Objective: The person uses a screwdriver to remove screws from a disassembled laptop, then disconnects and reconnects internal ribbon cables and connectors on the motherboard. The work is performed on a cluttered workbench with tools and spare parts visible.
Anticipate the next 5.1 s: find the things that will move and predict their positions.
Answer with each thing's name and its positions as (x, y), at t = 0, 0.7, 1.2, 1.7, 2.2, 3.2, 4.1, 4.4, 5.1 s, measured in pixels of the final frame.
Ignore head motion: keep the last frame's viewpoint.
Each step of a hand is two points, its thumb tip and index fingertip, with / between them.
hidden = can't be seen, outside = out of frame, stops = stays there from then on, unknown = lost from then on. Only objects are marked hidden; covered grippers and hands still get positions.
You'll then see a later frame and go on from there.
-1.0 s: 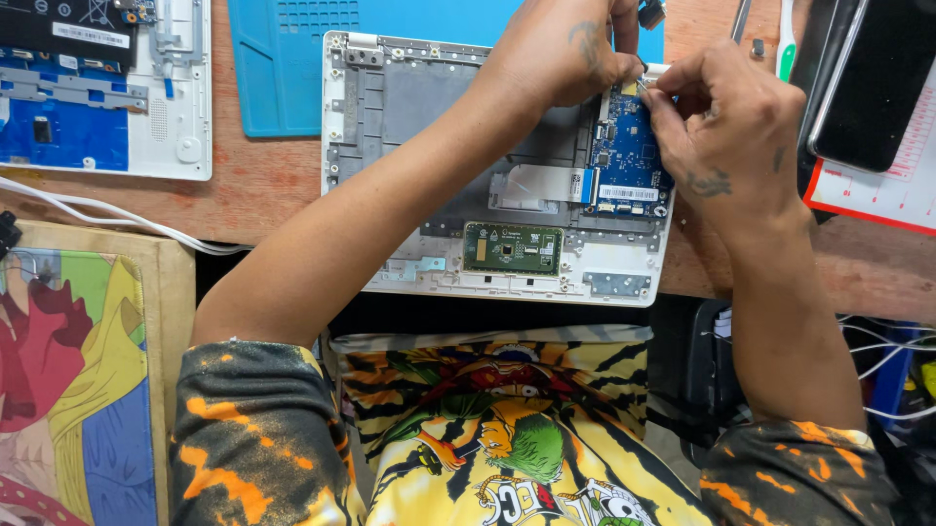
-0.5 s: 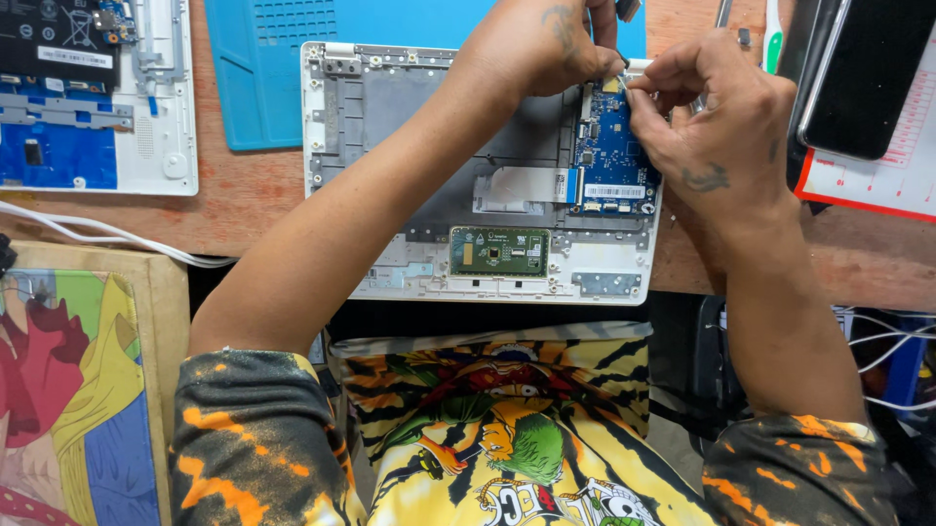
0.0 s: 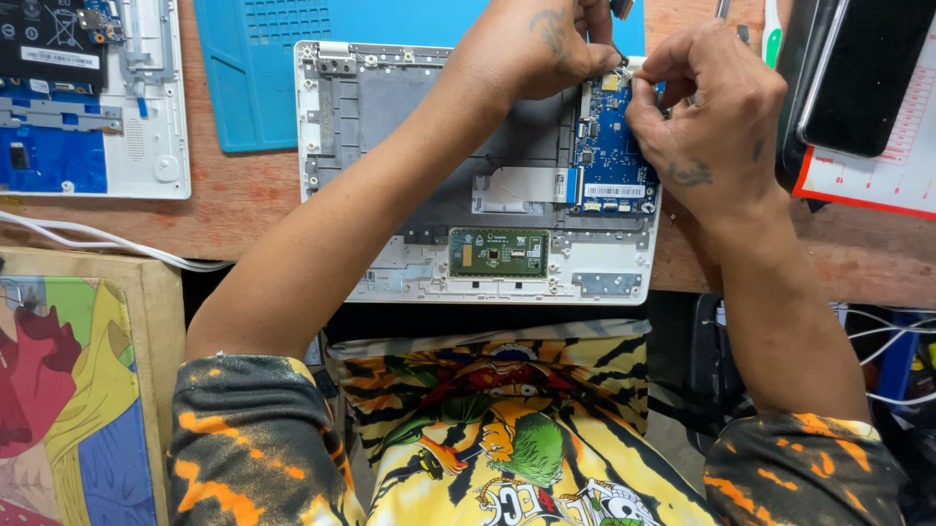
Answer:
black display cable with connector: (623, 58) (622, 59) (623, 60) (624, 56) (625, 56) (626, 41) (624, 30) stops
left hand: (614, 57)/(599, 37) (618, 62)/(594, 42) (618, 60)/(594, 43) (624, 54)/(603, 39) (626, 64)/(601, 37) (629, 53)/(600, 37) (618, 67)/(598, 32) (620, 70)/(598, 35) (619, 70)/(609, 18)
right hand: (644, 73)/(659, 74) (637, 85)/(651, 73) (638, 85)/(642, 63) (647, 108)/(639, 69) (655, 122)/(643, 71) (651, 125)/(658, 49) (650, 119)/(657, 58) (666, 111)/(676, 48) (664, 109)/(666, 46)

